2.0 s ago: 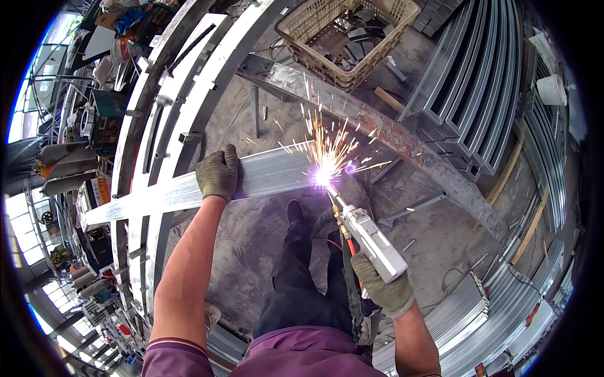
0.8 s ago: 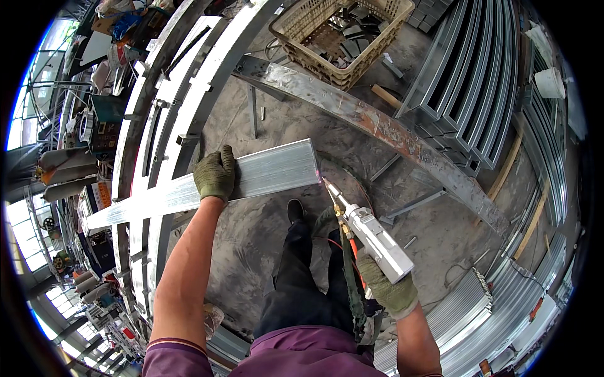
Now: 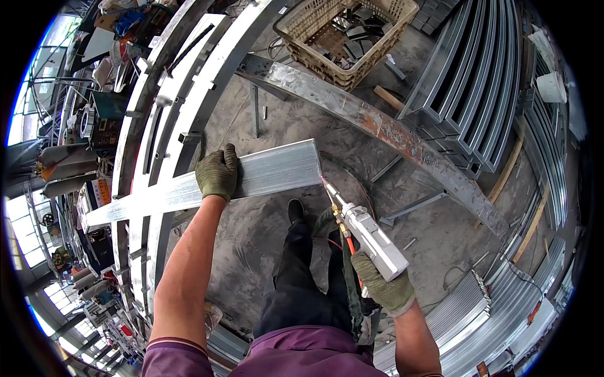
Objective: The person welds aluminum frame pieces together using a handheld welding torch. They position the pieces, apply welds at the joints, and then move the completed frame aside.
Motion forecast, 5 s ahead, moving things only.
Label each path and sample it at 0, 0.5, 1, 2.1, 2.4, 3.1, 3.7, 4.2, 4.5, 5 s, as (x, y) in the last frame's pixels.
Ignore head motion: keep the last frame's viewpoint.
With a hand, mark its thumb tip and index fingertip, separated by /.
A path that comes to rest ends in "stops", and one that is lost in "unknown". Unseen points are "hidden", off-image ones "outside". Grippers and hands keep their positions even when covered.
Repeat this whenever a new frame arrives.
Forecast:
long silver rectangular metal frame: (217, 182) (217, 182) (217, 182) (216, 182) (216, 182) (216, 181) (213, 180) (205, 184) (190, 196) (191, 195)
silver handheld welding torch: (372, 239) (371, 239) (371, 243) (377, 243) (372, 243) (367, 245) (396, 244) (388, 253) (397, 249) (409, 254)
left hand: (231, 146)/(227, 163) (231, 146)/(228, 164) (231, 146)/(227, 163) (230, 146)/(226, 162) (230, 146)/(225, 162) (231, 147)/(227, 163) (231, 146)/(226, 162) (228, 196)/(221, 159) (219, 201)/(222, 164) (228, 201)/(232, 165)
right hand: (353, 265)/(356, 250) (353, 269)/(357, 248) (354, 269)/(356, 252) (359, 268)/(363, 251) (355, 272)/(357, 254) (349, 275)/(350, 259) (375, 266)/(378, 257) (363, 269)/(368, 259) (374, 262)/(382, 247) (380, 269)/(393, 257)

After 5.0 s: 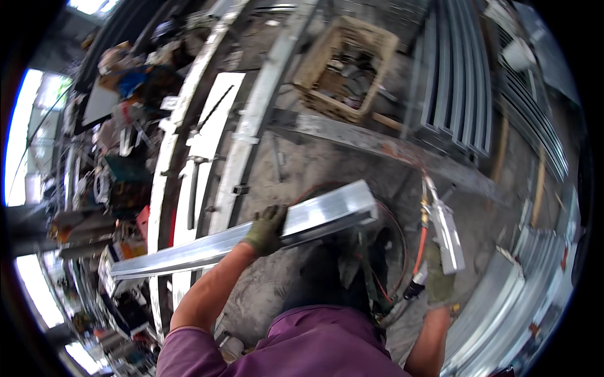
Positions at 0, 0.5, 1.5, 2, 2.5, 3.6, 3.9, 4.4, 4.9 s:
long silver rectangular metal frame: (251, 239) (257, 237) (224, 251) (221, 245) (244, 233) (272, 243) stops
silver handheld welding torch: (445, 233) (444, 239) (451, 220) (448, 217) (450, 247) (436, 253) (432, 256) (429, 256) (424, 254)
left hand: (287, 238)/(284, 207) (275, 233)/(288, 207) (286, 253)/(274, 221) (275, 239)/(274, 214) (271, 247)/(276, 216) (288, 217)/(283, 221) (284, 214)/(276, 223) stops
right hand: (430, 249)/(435, 240) (426, 252)/(428, 245) (439, 236)/(441, 226) (438, 236)/(440, 225) (435, 265)/(438, 254) (423, 269)/(426, 253) (419, 272)/(420, 260) (417, 274)/(416, 262) (414, 272)/(412, 259)

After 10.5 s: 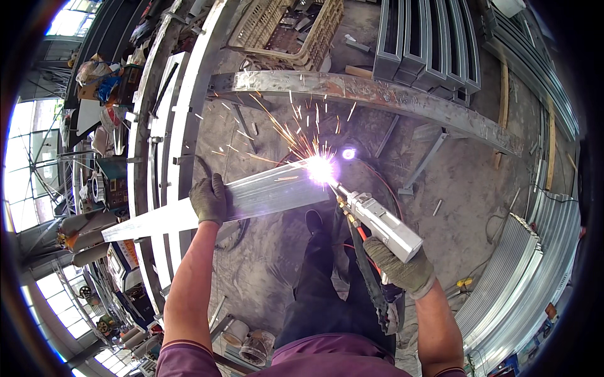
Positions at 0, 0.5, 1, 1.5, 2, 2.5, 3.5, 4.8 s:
silver handheld welding torch: (382, 225) (383, 227) (383, 228) (383, 230) (383, 231) (383, 234) (384, 236) (384, 238)
right hand: (368, 249)/(369, 227) (368, 250)/(370, 230) (369, 253)/(370, 232) (367, 255)/(370, 235) (368, 256)/(371, 238) (368, 259)/(371, 241) (368, 261)/(372, 244) (368, 264)/(372, 248)

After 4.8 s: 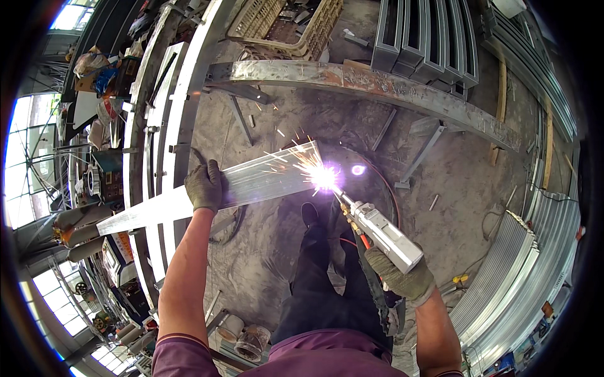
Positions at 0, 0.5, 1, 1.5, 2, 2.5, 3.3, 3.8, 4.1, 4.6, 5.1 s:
silver handheld welding torch: (384, 235) (383, 235) (384, 235) (380, 243) (382, 232) (376, 235) (374, 234) (370, 233) (368, 234) stops
right hand: (367, 260)/(371, 244) (369, 260)/(372, 244) (368, 260)/(372, 244) (367, 263)/(371, 247) (362, 254)/(368, 241) (354, 257)/(360, 248) (353, 256)/(356, 246) (350, 255)/(354, 243) (348, 256)/(355, 241) (349, 259)/(355, 246) (350, 260)/(356, 248)

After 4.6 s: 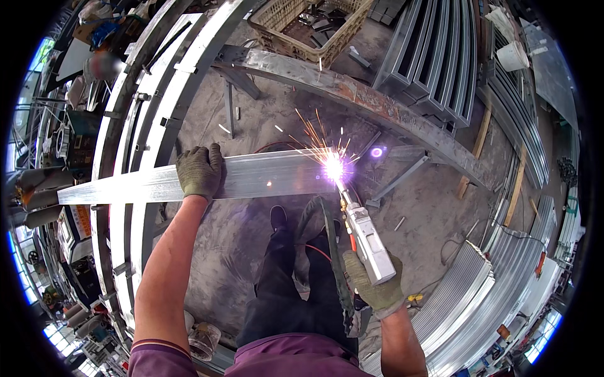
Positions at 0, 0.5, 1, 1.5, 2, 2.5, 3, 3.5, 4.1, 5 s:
silver handheld welding torch: (368, 240) (368, 243) (376, 252) (376, 244) (375, 242) (374, 242) (373, 245) (373, 248) (372, 251) (371, 256)
right hand: (347, 261)/(353, 249) (347, 262)/(354, 251) (353, 268)/(360, 259) (353, 263)/(359, 254) (353, 260)/(358, 251) (352, 260)/(358, 248) (351, 261)/(357, 250) (350, 265)/(356, 255) (350, 268)/(357, 258) (350, 273)/(356, 263)

